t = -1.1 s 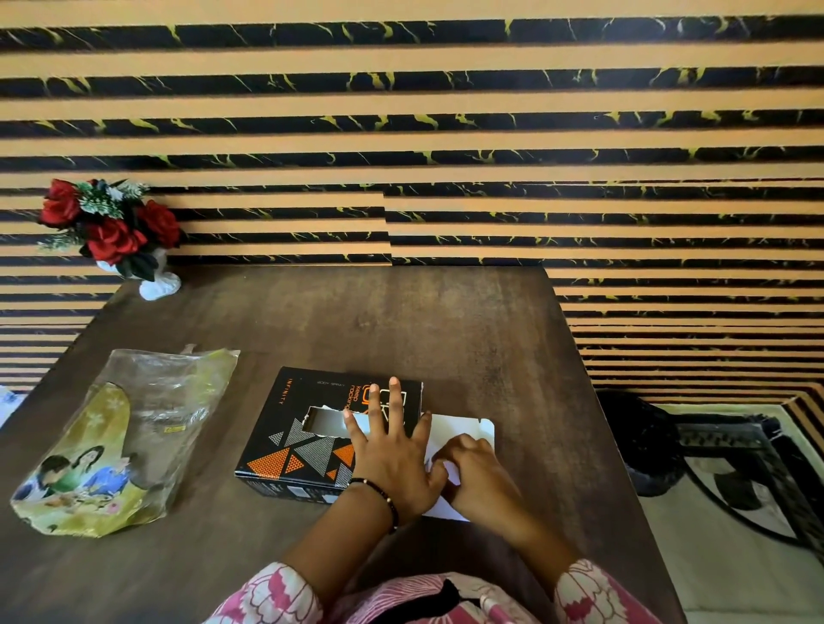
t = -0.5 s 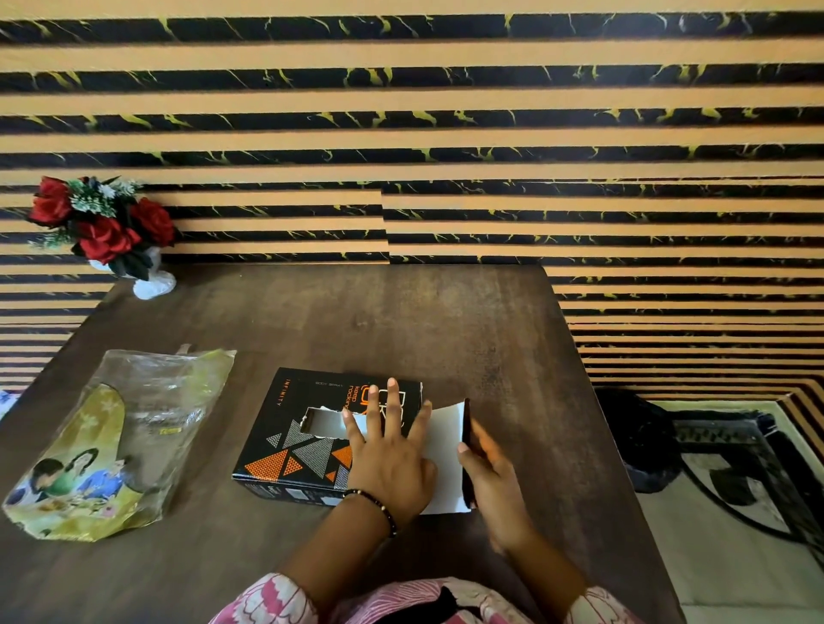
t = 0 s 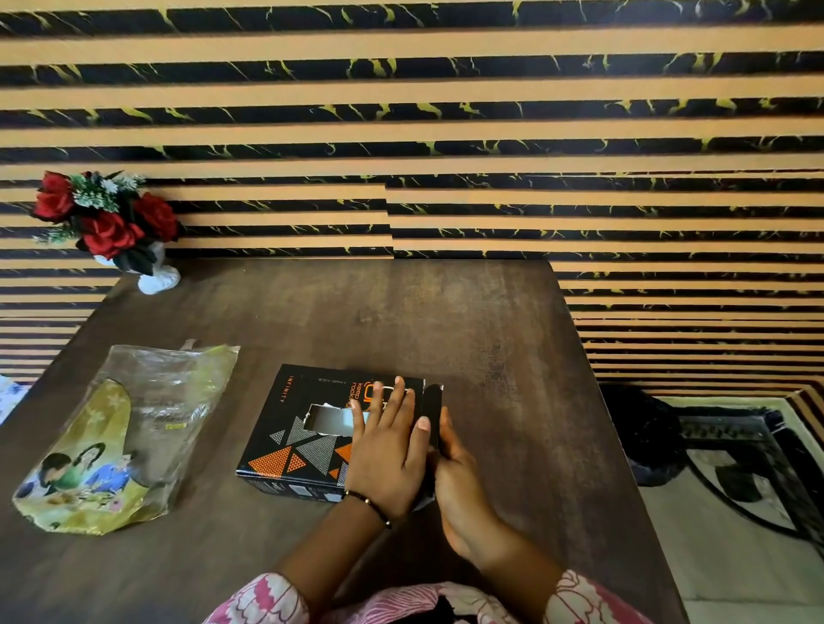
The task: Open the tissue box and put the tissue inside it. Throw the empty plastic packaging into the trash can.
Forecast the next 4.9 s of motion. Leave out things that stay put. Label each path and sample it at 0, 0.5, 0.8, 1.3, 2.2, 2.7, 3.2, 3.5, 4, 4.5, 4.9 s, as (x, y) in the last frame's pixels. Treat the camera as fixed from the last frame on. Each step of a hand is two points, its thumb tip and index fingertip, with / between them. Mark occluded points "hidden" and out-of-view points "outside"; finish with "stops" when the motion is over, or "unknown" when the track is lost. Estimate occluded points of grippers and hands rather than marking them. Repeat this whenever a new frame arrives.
black and orange tissue box: (337, 431) (335, 433) (335, 436) (358, 439) (362, 290) (358, 274) (354, 265) stops
clear and yellow plastic packaging: (129, 436) (129, 436) (129, 436) (129, 436) (129, 436) (129, 436) (176, 441) (356, 410) (388, 409) (371, 410) (361, 451)
left hand: (420, 421)/(412, 380) (420, 415)/(416, 379) (410, 409)/(417, 377) (324, 424)/(329, 383) (332, 255)/(332, 233) (327, 254)/(318, 229) (258, 440)/(215, 408) (371, 476)/(366, 417) (334, 488)/(309, 407) (333, 465)/(343, 442) (318, 477)/(318, 415)
right hand: (424, 439)/(431, 400) (421, 424)/(409, 403) (408, 438)/(397, 418) (371, 427)/(390, 403) (356, 250)/(369, 233) (349, 256)/(361, 237) (347, 462)/(357, 431) (396, 456)/(410, 420) (362, 457)/(385, 410) (319, 460)/(338, 429) (319, 482)/(321, 467)

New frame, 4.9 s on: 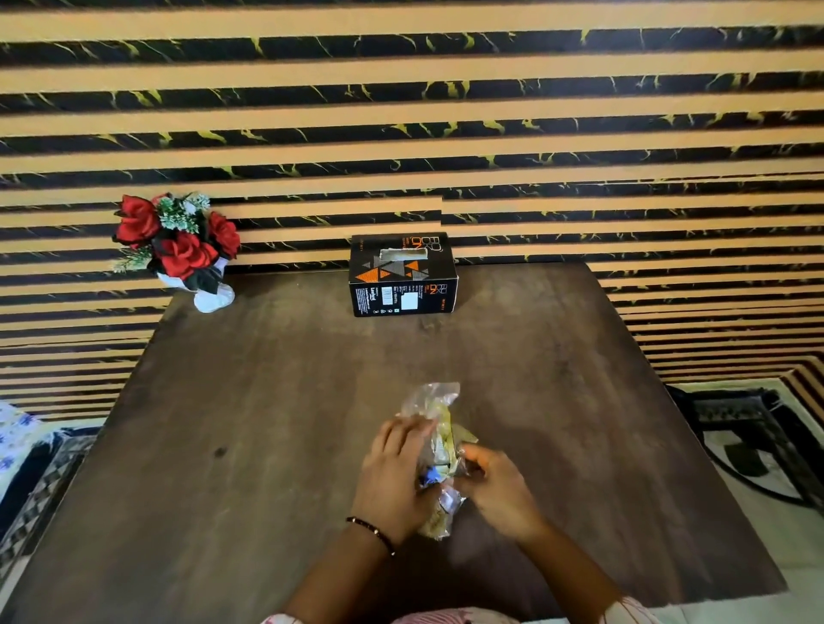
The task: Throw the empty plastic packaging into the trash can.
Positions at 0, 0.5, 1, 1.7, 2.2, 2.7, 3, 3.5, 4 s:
clear and yellow plastic packaging: (438, 453) (510, 488) (683, 565) outside (796, 485) (730, 434) (711, 413) (718, 441) (628, 445)
left hand: (444, 476)/(434, 418) (510, 522)/(508, 505) outside/(820, 604) outside outside outside outside (756, 401)/(749, 393) (660, 435)/(640, 417)
right hand: (444, 482)/(440, 467) (522, 518)/(501, 504) outside outside outside outside outside (782, 385)/(775, 383) (661, 410)/(663, 406)

